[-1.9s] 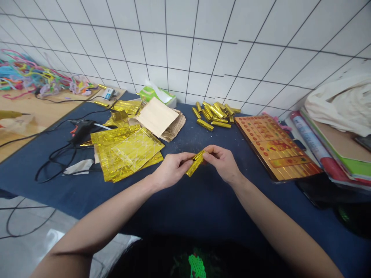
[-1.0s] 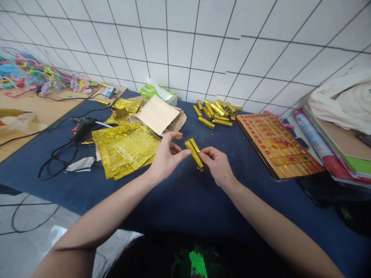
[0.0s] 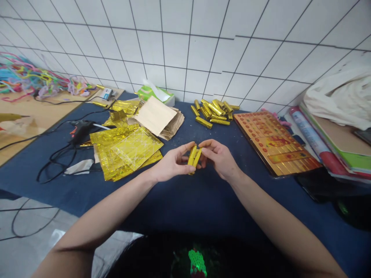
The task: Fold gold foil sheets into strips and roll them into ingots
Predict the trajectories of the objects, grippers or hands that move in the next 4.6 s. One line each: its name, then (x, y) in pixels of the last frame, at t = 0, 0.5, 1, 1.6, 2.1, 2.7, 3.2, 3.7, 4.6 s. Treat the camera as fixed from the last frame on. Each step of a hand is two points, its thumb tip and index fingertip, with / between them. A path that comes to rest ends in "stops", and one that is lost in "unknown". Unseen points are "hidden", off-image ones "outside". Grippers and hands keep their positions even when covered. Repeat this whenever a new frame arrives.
folded gold foil strip: (194, 158) (193, 155) (190, 156) (189, 161) (189, 163) (191, 166) (195, 166) (196, 165) (198, 162)
left hand: (197, 170)/(199, 142) (191, 157)/(196, 145) (191, 153)/(193, 147) (186, 159)/(192, 158) (189, 160)/(191, 159) (188, 162)/(196, 156) (187, 170)/(202, 155) (188, 172)/(203, 153) (200, 175)/(208, 155)
right hand: (201, 149)/(200, 147) (199, 152)/(202, 150) (198, 156)/(198, 153) (196, 155)/(197, 157) (193, 160)/(195, 163) (196, 157)/(197, 161) (199, 156)/(202, 159) (199, 152)/(202, 157) (201, 149)/(204, 152)

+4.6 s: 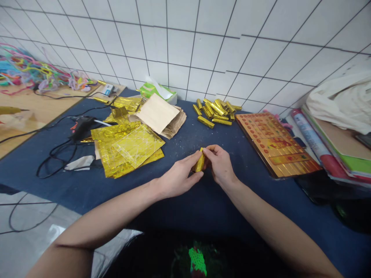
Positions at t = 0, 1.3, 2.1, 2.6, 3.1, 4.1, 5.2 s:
folded gold foil strip: (200, 161) (202, 147) (206, 152) (206, 154) (207, 154) (202, 157) (196, 159)
left hand: (201, 174)/(210, 155) (193, 153)/(193, 146) (197, 163)/(199, 152) (196, 162)/(198, 154) (195, 161)/(197, 157) (198, 160)/(194, 153) (189, 156)/(194, 156)
right hand: (203, 149)/(206, 151) (214, 149)/(220, 145) (205, 152)/(208, 152) (207, 152)/(209, 152) (212, 148)/(215, 140) (204, 157)/(206, 154) (205, 158)/(199, 157)

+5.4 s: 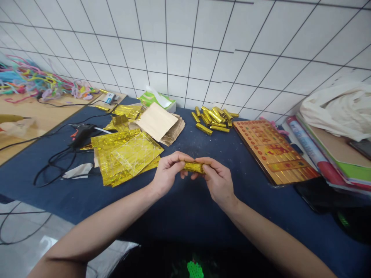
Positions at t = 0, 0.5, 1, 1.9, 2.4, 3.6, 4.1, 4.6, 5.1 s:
left hand: (187, 163)/(193, 162) (190, 162)/(192, 157) (194, 166)/(193, 161) (192, 169)/(196, 163) (191, 165)/(193, 164) (196, 169)/(191, 163) (195, 166)/(190, 159) stops
right hand: (203, 165)/(196, 162) (198, 171)/(198, 161) (202, 168)/(201, 161) (202, 166)/(201, 162) (205, 164)/(199, 161) (196, 169)/(195, 166) (200, 168)/(197, 171) (198, 171)/(195, 168) (199, 167)/(197, 165)

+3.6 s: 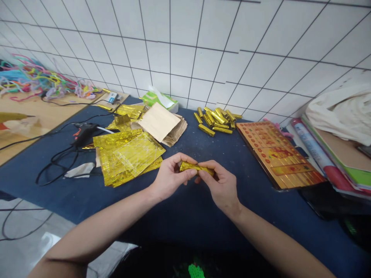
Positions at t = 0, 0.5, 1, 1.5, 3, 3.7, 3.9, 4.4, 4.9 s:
folded gold foil strip: (197, 168) (195, 170) (197, 171) (197, 170) (201, 163) (199, 167) (199, 167) (198, 164) (195, 158)
left hand: (199, 171)/(193, 165) (197, 169)/(193, 161) (195, 167)/(192, 169) (196, 169)/(195, 167) (195, 165)/(190, 162) (192, 162)/(189, 164) (192, 163)/(189, 164) (190, 159)/(190, 165) (187, 154)/(184, 159)
right hand: (199, 172)/(198, 168) (203, 171)/(199, 174) (200, 173)/(198, 170) (201, 169)/(200, 167) (212, 168)/(207, 165) (203, 173)/(197, 166) (202, 174)/(196, 167) (204, 169)/(200, 164) (208, 164)/(211, 160)

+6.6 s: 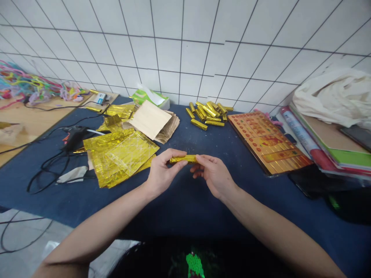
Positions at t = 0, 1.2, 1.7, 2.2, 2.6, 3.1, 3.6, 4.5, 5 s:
folded gold foil strip: (184, 158) (185, 158) (186, 159) (190, 154) (182, 156) (187, 162) (190, 160) (188, 152) (189, 151)
left hand: (186, 162)/(186, 156) (183, 154)/(181, 151) (183, 153)/(181, 156) (177, 151)/(180, 142) (187, 160)/(183, 150) (190, 170)/(190, 158) (184, 162)/(182, 161) (181, 152)/(177, 156) (181, 151)/(177, 154)
right hand: (196, 156)/(192, 160) (193, 159)/(190, 152) (195, 157)/(191, 157) (199, 151)/(196, 152) (194, 158)/(190, 155) (193, 159)/(187, 165) (196, 154)/(191, 163) (199, 156)/(200, 166) (198, 158)/(196, 161)

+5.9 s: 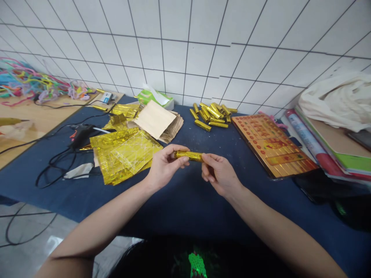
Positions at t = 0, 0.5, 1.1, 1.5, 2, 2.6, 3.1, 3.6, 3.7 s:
folded gold foil strip: (189, 155) (190, 159) (192, 162) (192, 163) (192, 163) (194, 158) (192, 162) stops
left hand: (190, 159)/(188, 151) (189, 156)/(190, 154) (189, 155)/(188, 158) (191, 158)/(189, 161) (192, 159)/(189, 160) (185, 152)/(181, 147) (192, 160)/(189, 158) stops
right hand: (202, 154)/(202, 162) (198, 159)/(194, 157) (200, 158)/(195, 161) (199, 160)/(194, 163) (197, 162)/(192, 163) (202, 159)/(199, 156) (201, 164)/(194, 162) (198, 165)/(193, 159) (198, 164)/(194, 157)

